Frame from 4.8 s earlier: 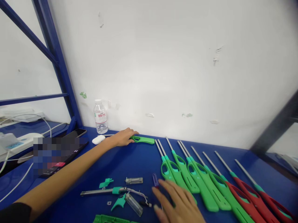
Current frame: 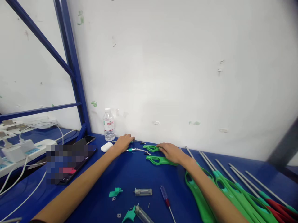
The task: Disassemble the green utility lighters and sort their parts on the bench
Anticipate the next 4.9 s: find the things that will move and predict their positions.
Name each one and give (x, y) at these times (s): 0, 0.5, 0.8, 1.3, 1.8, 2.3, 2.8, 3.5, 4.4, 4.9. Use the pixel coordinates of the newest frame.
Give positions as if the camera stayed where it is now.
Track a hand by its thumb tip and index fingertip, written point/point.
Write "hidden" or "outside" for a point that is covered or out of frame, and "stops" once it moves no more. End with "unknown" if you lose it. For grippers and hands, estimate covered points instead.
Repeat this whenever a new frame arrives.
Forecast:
green lighter body shell: (154, 148) (159, 149) (162, 149) stops
whole green utility lighter: (196, 189) (196, 189) (196, 189) (196, 189) (192, 190) (195, 174) (177, 165) (169, 164) (162, 172) (162, 177)
left hand: (134, 146)/(133, 141) (130, 152)/(129, 148) (129, 151)/(129, 146) (132, 149)/(132, 145) (136, 153)/(138, 151) (144, 169)/(147, 168) (154, 205)/(154, 201) (142, 168)/(149, 162) (149, 175)/(153, 169) (145, 177)/(148, 182)
right hand: (157, 153)/(156, 148) (161, 151)/(162, 147) (166, 144)/(167, 141) (186, 164)/(194, 168) (181, 174)/(193, 182) (187, 161)/(193, 162) (177, 170)/(181, 169) (171, 178)/(169, 169) (168, 187)/(168, 177) (165, 188)/(164, 176)

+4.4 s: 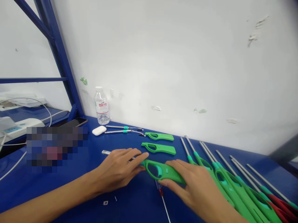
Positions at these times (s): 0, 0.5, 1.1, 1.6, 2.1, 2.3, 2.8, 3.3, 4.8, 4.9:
whole green utility lighter: (158, 170) (155, 173) (151, 181) (150, 165) (151, 155) (149, 141) (148, 157) (149, 165) (148, 168) (148, 168)
screwdriver with purple and red handle: (162, 193) (162, 193) (162, 193) (162, 193) (162, 193) (162, 193) (188, 172) (185, 160) (184, 161) (182, 162)
left hand: (142, 164)/(147, 158) (137, 165)/(140, 171) (138, 179)/(129, 186) (141, 165)/(135, 173) (138, 157)/(140, 159) (134, 147)/(136, 145) (129, 158)/(135, 155) (130, 164)/(136, 162) (130, 167)/(133, 167) (130, 167)/(133, 167)
right hand: (162, 179)/(163, 166) (159, 179)/(159, 165) (164, 185)/(157, 168) (170, 170)/(162, 159) (173, 165)/(172, 161) (167, 171)/(171, 174) (183, 165)/(176, 149) (188, 158)/(192, 143) (191, 150)/(183, 147) (190, 153)/(183, 151)

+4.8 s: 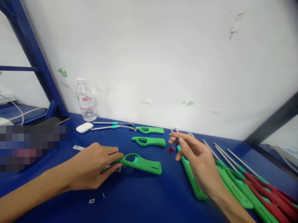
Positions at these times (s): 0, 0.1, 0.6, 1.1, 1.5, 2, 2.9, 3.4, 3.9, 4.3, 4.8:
screwdriver with purple and red handle: (171, 150) (170, 151) (172, 152) (172, 150) (172, 149) (172, 149) (171, 149) (172, 149) (178, 159) (175, 163) (174, 161)
right hand: (178, 139)/(171, 137) (177, 142)/(171, 141) (178, 141)/(173, 140) (178, 139)/(171, 137) (179, 139)/(173, 136) (180, 139)/(174, 136) (178, 139)/(173, 136) (179, 139)/(174, 136) (167, 154)/(164, 162) (162, 160)/(161, 168) (163, 160)/(163, 165)

